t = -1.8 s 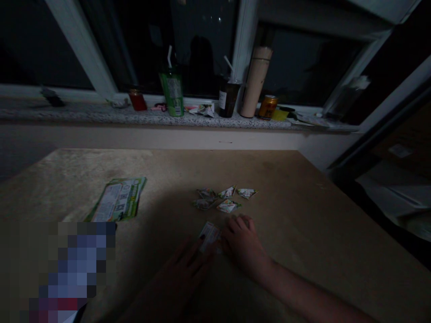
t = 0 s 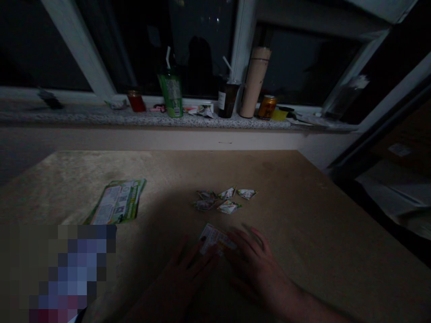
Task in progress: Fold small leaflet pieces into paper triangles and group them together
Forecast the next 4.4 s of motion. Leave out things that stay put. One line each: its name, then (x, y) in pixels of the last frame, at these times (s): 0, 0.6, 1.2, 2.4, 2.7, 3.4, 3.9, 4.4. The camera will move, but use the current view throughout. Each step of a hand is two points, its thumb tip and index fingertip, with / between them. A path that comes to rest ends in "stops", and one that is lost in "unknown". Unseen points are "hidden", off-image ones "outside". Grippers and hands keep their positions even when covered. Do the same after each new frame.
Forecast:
right hand: (235, 276)/(225, 252) (239, 261)/(231, 255) (240, 268)/(226, 251) (234, 273)/(218, 254) (234, 271)/(219, 255) (237, 259)/(229, 255) (241, 256)/(233, 255) (235, 258)/(221, 244)

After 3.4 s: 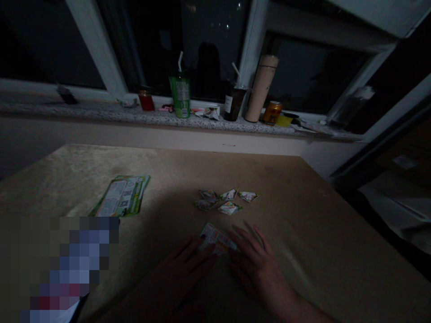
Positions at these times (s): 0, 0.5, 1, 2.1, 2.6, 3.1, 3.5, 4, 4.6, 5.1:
small printed leaflet piece: (217, 240) (218, 240) (215, 239) (222, 253) (225, 254) (226, 248) (229, 246) (226, 243) (221, 246) (217, 252)
left hand: (201, 305)/(220, 259) (199, 302)/(219, 258) (203, 289)/(221, 255) (198, 259)/(207, 241) (210, 295)/(228, 255) (212, 300)/(230, 257) (213, 303)/(230, 258) (210, 298)/(227, 255) (212, 297)/(226, 255) (204, 286)/(215, 245)
right hand: (236, 260)/(227, 254) (239, 256)/(232, 255) (233, 258)/(220, 243) (238, 244)/(245, 258) (236, 249)/(239, 258) (233, 249)/(237, 251) (237, 241)/(235, 236) (236, 251)/(231, 231) (231, 275)/(216, 244) (230, 282)/(212, 251)

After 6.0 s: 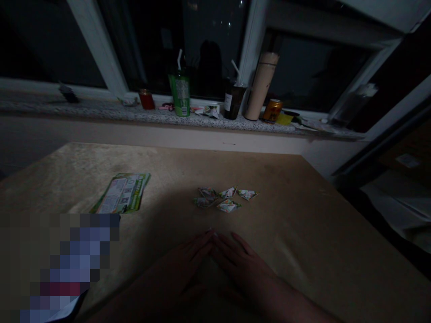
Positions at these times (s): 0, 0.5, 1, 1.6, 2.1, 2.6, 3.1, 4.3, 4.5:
left hand: (202, 285)/(216, 244) (206, 288)/(216, 242) (212, 293)/(217, 241) (215, 291)/(218, 241) (215, 290)/(221, 240) (214, 293)/(219, 239) stops
right hand: (223, 292)/(209, 248) (222, 292)/(209, 247) (221, 293)/(208, 248) (221, 298)/(209, 250) (230, 274)/(217, 240) (219, 257)/(211, 231) (218, 256)/(209, 230) (231, 265)/(218, 242) (229, 262)/(219, 246)

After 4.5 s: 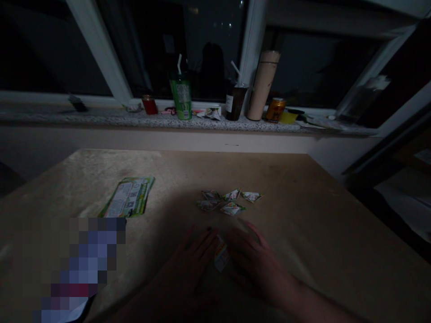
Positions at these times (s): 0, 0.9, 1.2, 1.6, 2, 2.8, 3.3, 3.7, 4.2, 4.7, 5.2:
small printed leaflet piece: (221, 253) (221, 253) (221, 253) (218, 262) (215, 255) (219, 247) (218, 243) (216, 241) stops
left hand: (217, 299)/(223, 243) (216, 297)/(222, 243) (210, 270)/(219, 241) (211, 259)/(217, 248) (207, 251)/(215, 238) (204, 271)/(219, 251) (204, 302)/(222, 255) (200, 308)/(216, 255) (206, 308)/(223, 256) (203, 305)/(220, 257) unknown
right hand: (234, 267)/(224, 250) (232, 268)/(222, 242) (227, 276)/(222, 244) (233, 253)/(225, 237) (225, 281)/(213, 275) (231, 262)/(226, 263) (229, 259)/(227, 256) (221, 244)/(226, 240) (223, 238)/(225, 238) stops

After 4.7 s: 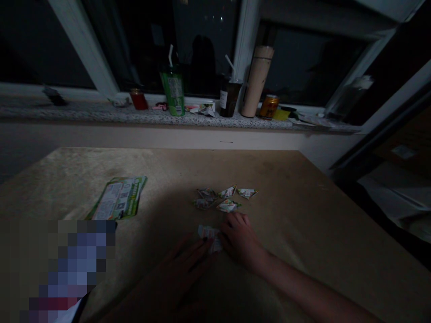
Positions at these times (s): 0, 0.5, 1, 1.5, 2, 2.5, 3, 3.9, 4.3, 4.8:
right hand: (220, 234)/(221, 235) (220, 235)/(221, 235) (219, 244)/(216, 236) (225, 271)/(212, 253) (224, 273)/(212, 253) (226, 272)/(213, 253) (229, 268)/(215, 250) (231, 264)/(223, 251) (236, 257)/(225, 247) (238, 252)/(229, 241)

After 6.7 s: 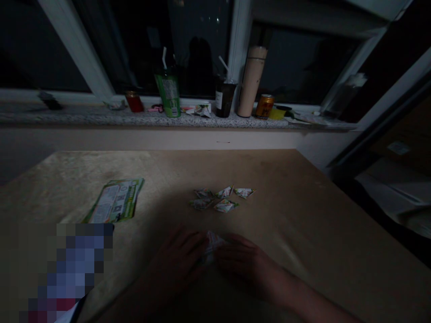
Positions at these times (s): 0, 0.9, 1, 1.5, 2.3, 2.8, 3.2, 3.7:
left hand: (205, 261)/(210, 243) (205, 262)/(209, 243) (207, 260)/(209, 243) (205, 247)/(207, 246) (201, 242)/(207, 243) stops
right hand: (225, 274)/(213, 268) (224, 253)/(220, 253) (225, 249)/(223, 252) (213, 247)/(217, 242) (215, 253)/(223, 246) (228, 247)/(232, 237) (235, 244)/(231, 243) (219, 266)/(215, 264)

